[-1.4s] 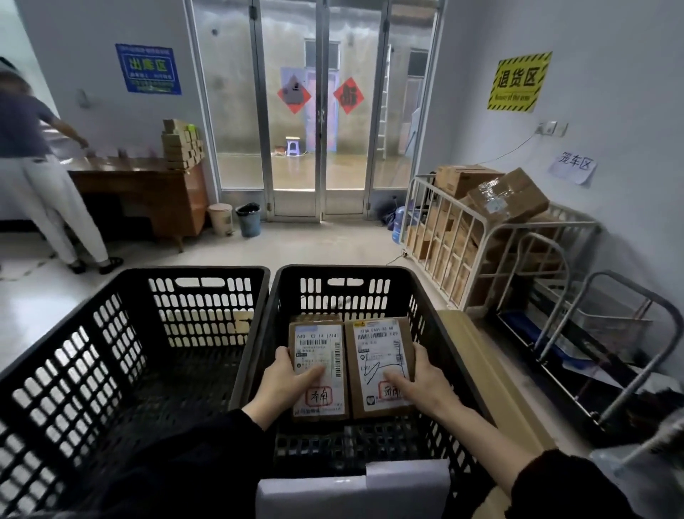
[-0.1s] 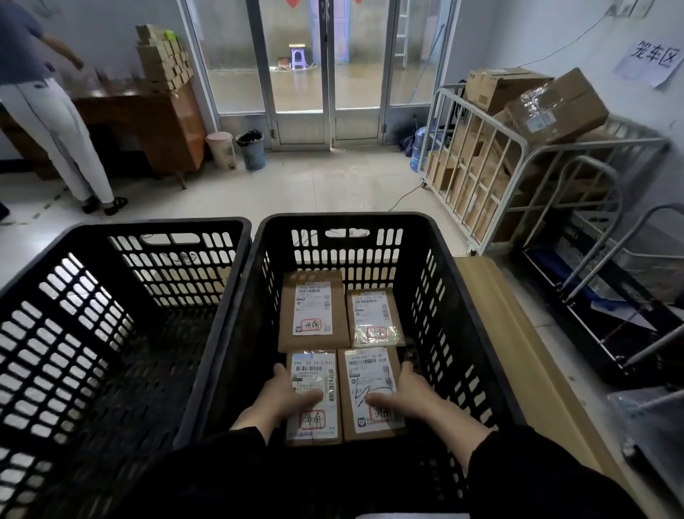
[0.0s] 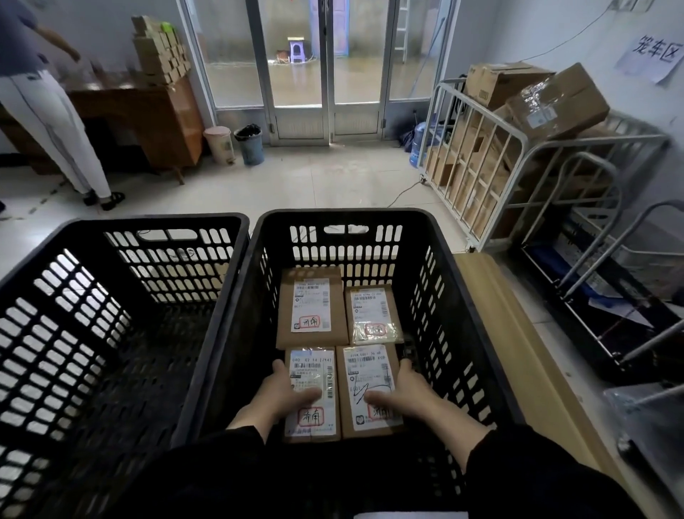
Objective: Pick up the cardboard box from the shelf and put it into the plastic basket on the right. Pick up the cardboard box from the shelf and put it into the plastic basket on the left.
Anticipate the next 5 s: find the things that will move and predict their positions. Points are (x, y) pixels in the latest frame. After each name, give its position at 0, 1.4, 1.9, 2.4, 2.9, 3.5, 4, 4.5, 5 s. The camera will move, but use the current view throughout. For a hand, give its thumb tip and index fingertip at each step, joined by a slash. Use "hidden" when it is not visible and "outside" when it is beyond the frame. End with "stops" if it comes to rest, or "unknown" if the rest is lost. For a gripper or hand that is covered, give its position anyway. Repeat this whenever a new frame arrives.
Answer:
small taped cardboard box with white label: (312, 393) (311, 394) (311, 395) (303, 415) (303, 415) (303, 415) hidden hidden hidden
small cardboard box with scribbled label: (370, 388) (365, 392) (365, 392) (367, 403) (367, 403) (367, 403) hidden hidden hidden
left hand: (318, 391)/(290, 373) (322, 411)/(319, 354) (320, 412)/(318, 354) (345, 399)/(335, 342) (362, 475)/(362, 377) unknown
right hand: (364, 396)/(396, 366) (353, 416)/(351, 362) (354, 415)/(351, 361) (356, 398)/(363, 351) (399, 466)/(439, 395) unknown

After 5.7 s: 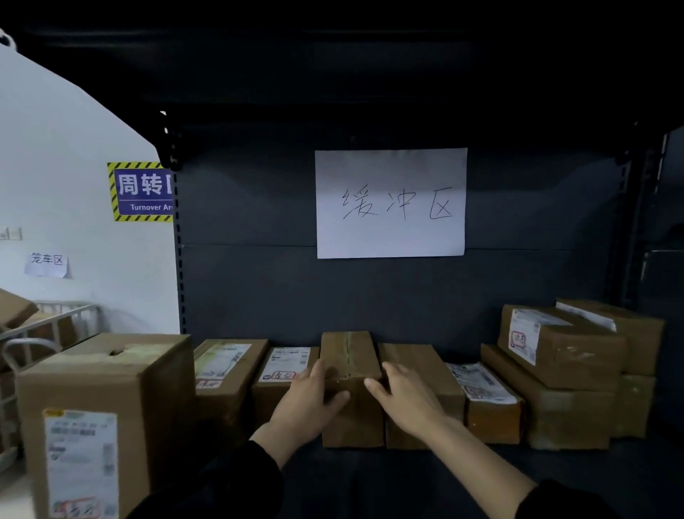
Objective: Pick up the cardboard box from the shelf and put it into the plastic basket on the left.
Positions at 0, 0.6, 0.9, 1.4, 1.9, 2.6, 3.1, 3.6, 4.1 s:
medium oblong cardboard box: (352, 387) (349, 418) (338, 453) (353, 463) (346, 473) (317, 435) (314, 442) stops
left hand: (349, 390)/(330, 358) (341, 423)/(318, 377) (327, 466)/(298, 415) outside/(305, 514) (303, 438)/(311, 457) (286, 500)/(270, 418) outside/(243, 453) (90, 518)/(66, 473) (75, 481)/(74, 455)
right hand: (365, 377)/(383, 357) (361, 407)/(376, 369) (346, 439)/(360, 387) (285, 491)/(281, 432) (377, 439)/(370, 453) (333, 489)/(351, 433) (334, 512)/(362, 451) outside/(212, 455) (131, 478)/(162, 429)

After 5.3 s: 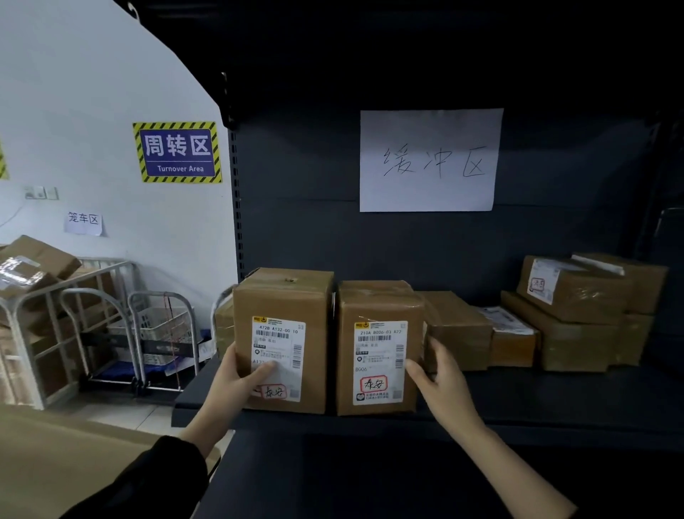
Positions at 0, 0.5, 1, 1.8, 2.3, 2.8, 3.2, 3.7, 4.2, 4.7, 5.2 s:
medium oblong cardboard box: (379, 348) (379, 351) (368, 376) (88, 499) outside hidden hidden hidden outside outside outside
large tall cardboard box: (283, 340) (285, 344) (256, 392) outside hidden hidden hidden hidden hidden hidden hidden
left hand: (274, 362)/(261, 343) (258, 344)/(261, 339) (222, 396)/(225, 391) outside unknown
right hand: (406, 361)/(418, 334) (403, 349)/(402, 330) (400, 371)/(401, 343) (125, 475)/(145, 428) outside unknown

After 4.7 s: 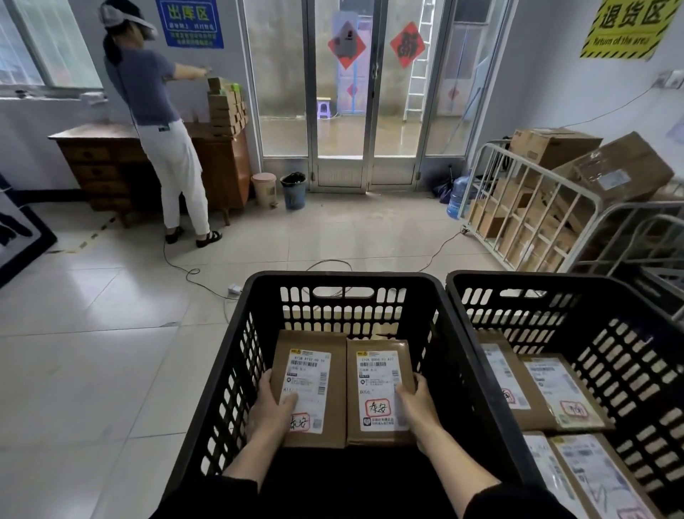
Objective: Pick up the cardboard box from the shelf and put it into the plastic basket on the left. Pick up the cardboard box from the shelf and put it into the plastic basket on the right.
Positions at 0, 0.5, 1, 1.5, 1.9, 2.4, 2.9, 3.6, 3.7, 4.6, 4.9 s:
left hand: (295, 391)/(269, 370) (300, 393)/(286, 364) (316, 398)/(313, 374) (327, 394)/(319, 370) (353, 407)/(336, 372) outside unknown
right hand: (396, 385)/(410, 373) (386, 397)/(400, 369) (368, 406)/(366, 375) (368, 399)/(369, 373) (392, 416)/(403, 372) outside unknown

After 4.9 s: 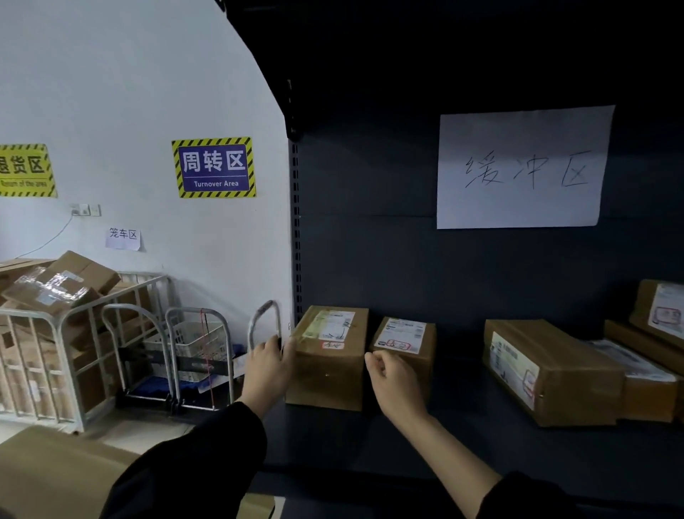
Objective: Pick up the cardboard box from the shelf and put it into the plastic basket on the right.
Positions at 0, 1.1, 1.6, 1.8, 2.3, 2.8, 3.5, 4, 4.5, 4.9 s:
small short cardboard box: (404, 353) (404, 353) (404, 353) (404, 353) (412, 358) (450, 377) (447, 379) (439, 382) (418, 366) (398, 359)
left hand: (289, 338)/(282, 346) (294, 408)/(274, 371) (358, 410)/(346, 376) (421, 385)/(405, 349) (398, 336)/(379, 326) (439, 357)/(421, 346) (432, 404)/(412, 372) (412, 423)/(399, 389) (314, 411)/(293, 389) (297, 382)/(263, 351)
right hand: (367, 351)/(364, 365) (354, 403)/(367, 362) (420, 391)/(426, 357) (449, 390)/(454, 360) (463, 376)/(468, 353) (478, 360)/(477, 353) (472, 409)/(480, 367) (459, 417)/(471, 377) (431, 387)/(445, 355) (404, 368)/(418, 337)

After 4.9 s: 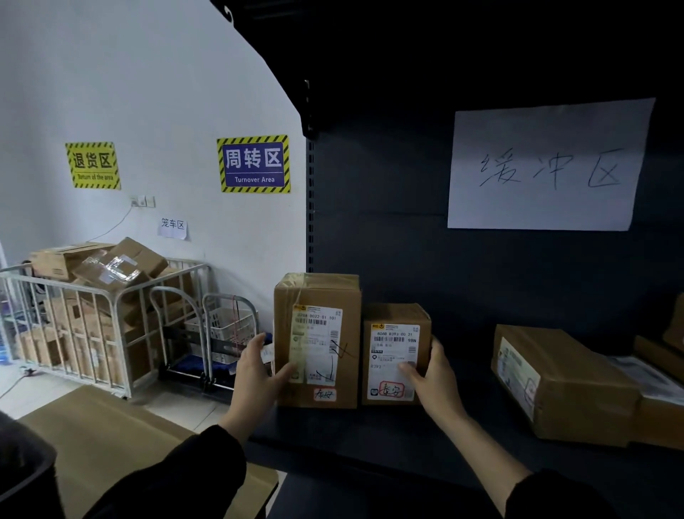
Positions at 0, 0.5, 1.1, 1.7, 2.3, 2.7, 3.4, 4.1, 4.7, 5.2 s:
cardboard box with yellowish tape: (317, 340) (319, 340) (315, 360) (215, 393) outside hidden hidden hidden hidden hidden
small short cardboard box: (395, 354) (396, 356) (405, 368) (332, 381) outside outside outside outside outside outside
left hand: (294, 365)/(267, 334) (312, 350)/(291, 329) (298, 351)/(280, 340) (188, 386)/(169, 374) outside unknown
right hand: (400, 364)/(418, 334) (396, 354)/(417, 332) (413, 354)/(429, 336) (341, 363)/(355, 341) outside/(40, 416) outside outside outside outside outside

